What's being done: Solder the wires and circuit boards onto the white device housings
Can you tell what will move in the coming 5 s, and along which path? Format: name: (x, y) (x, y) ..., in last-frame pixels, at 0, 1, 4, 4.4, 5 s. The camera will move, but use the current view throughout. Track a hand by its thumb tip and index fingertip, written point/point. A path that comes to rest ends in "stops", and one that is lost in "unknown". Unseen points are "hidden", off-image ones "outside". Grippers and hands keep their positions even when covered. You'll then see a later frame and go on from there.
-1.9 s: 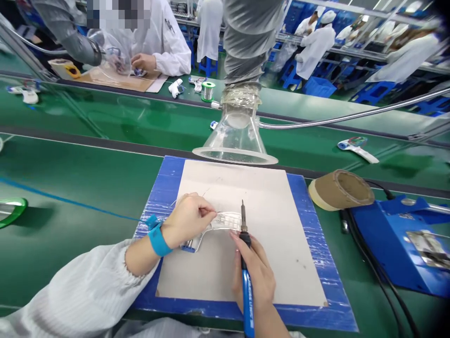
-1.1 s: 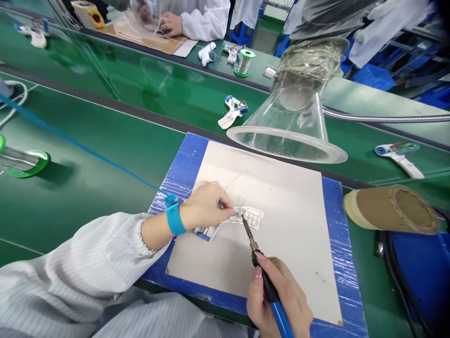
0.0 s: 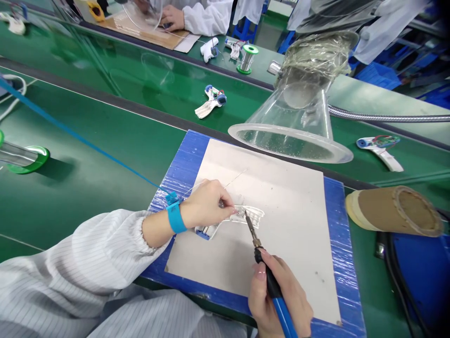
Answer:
blue soldering iron: (270, 280) (268, 274) (296, 251) (265, 251) (260, 247)
white device housing with circuit board: (229, 218) (222, 218) outside stops
white device housing with circuit board: (210, 101) (210, 101) (204, 198) (238, 224) (235, 228)
left hand: (232, 210)/(233, 214) (235, 207)/(233, 212) (201, 241)/(196, 203) (236, 215)/(253, 191) (242, 226)/(259, 218)
right hand: (259, 265)/(265, 254) (257, 258)/(259, 248) (288, 247)/(297, 228) (232, 242)/(263, 220) (233, 242)/(267, 216)

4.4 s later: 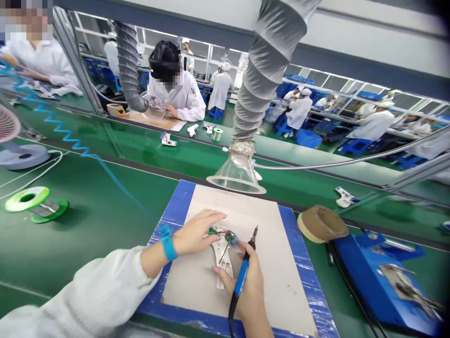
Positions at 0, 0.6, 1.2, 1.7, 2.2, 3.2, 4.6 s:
blue soldering iron: (244, 268) (241, 267) (252, 267) (261, 277) (249, 280) (249, 280) (251, 272)
white device housing with circuit board: (222, 250) (221, 256) (219, 240) stops
left hand: (218, 237)/(228, 217) (225, 249)/(236, 239) (215, 227)/(212, 200) (208, 229)/(208, 235) (206, 228)/(204, 235) (206, 228)/(206, 234) (200, 221)/(215, 218)
right hand: (218, 264)/(240, 242) (220, 269)/(242, 238) (236, 252)/(250, 240) (252, 267)/(256, 256) (247, 276)/(241, 267) (246, 275)/(242, 266) (242, 255)/(249, 243)

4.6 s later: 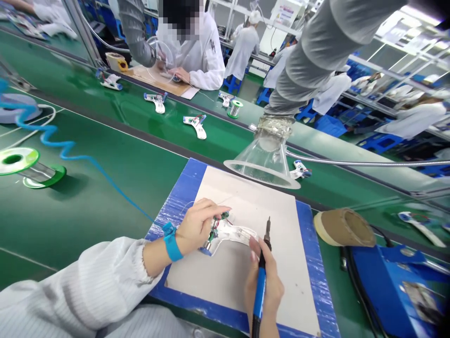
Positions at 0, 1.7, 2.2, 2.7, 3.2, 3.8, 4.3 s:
blue soldering iron: (262, 272) hidden hidden (253, 246) (259, 272) (254, 283) (253, 281)
white device housing with circuit board: (229, 233) hidden (236, 226) (231, 233) (227, 232) stops
left hand: (211, 213)/(229, 211) (232, 222)/(229, 221) (218, 226)/(214, 224) (225, 226)/(226, 230) (228, 226)/(228, 230) stops

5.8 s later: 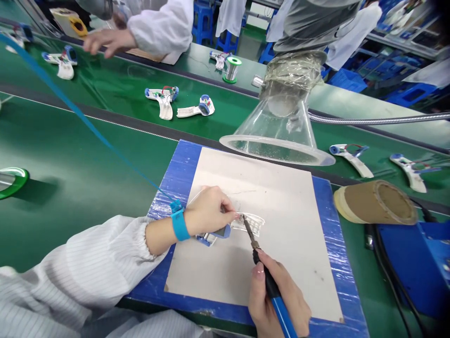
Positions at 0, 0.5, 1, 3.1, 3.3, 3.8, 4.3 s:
blue soldering iron: (268, 280) (267, 279) (271, 279) (283, 262) (288, 272) (247, 249) hidden
white device housing with circuit board: (231, 224) (230, 224) (231, 225) outside stops
white device housing with circuit board: (197, 107) (197, 107) (197, 107) (184, 183) (225, 223) (224, 230) (253, 232)
left hand: (237, 215)/(234, 219) (237, 215)/(234, 219) (237, 215)/(233, 219) (178, 199)/(173, 188) (203, 249)/(208, 220) (232, 209)/(232, 203) (222, 200)/(229, 198)
right hand: (259, 265)/(260, 255) (258, 264)/(258, 255) (263, 265)/(263, 256) (276, 253)/(279, 241) (277, 254)/(278, 237) (242, 245)/(245, 223) unknown

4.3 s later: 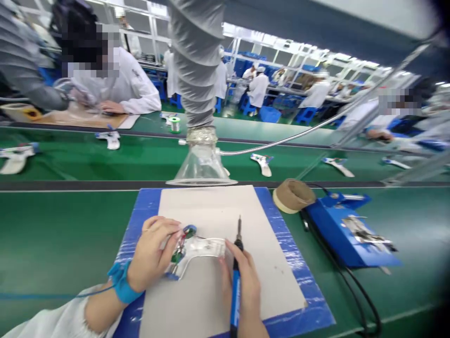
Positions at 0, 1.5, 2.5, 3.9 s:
blue soldering iron: hidden (228, 297) (228, 292) (221, 285)
white device housing with circuit board: (197, 249) (185, 247) (185, 247) (185, 256)
left hand: (178, 232)/(183, 229) (175, 241)/(174, 251) (180, 238)/(178, 246) (187, 239)/(189, 244)

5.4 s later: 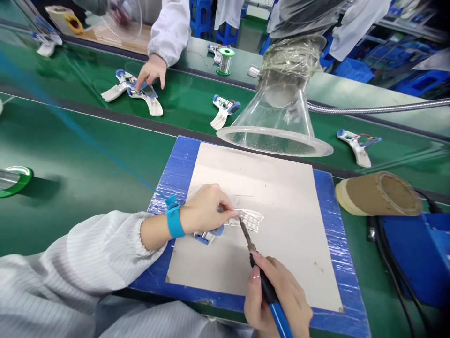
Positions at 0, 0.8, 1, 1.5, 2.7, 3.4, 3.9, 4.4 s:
blue soldering iron: (264, 282) (270, 279) (272, 280) (270, 276) (273, 273) hidden hidden (278, 262)
white device housing with circuit board: (226, 223) (226, 223) (227, 221) (229, 220) (237, 222) (196, 141) (185, 72) (185, 72)
white device housing with circuit board: (223, 110) (223, 110) (223, 110) (223, 110) (223, 110) (223, 110) (202, 137) (171, 177)
left hand: (234, 214)/(234, 218) (234, 214)/(232, 218) (233, 213)/(232, 217) (235, 211)/(234, 219) (234, 210)/(233, 217) (191, 147)/(185, 138) unknown
right hand: (257, 268)/(255, 255) (263, 268)/(264, 254) (264, 265)/(266, 253) (263, 259)/(262, 249) (266, 260)/(269, 248) unknown

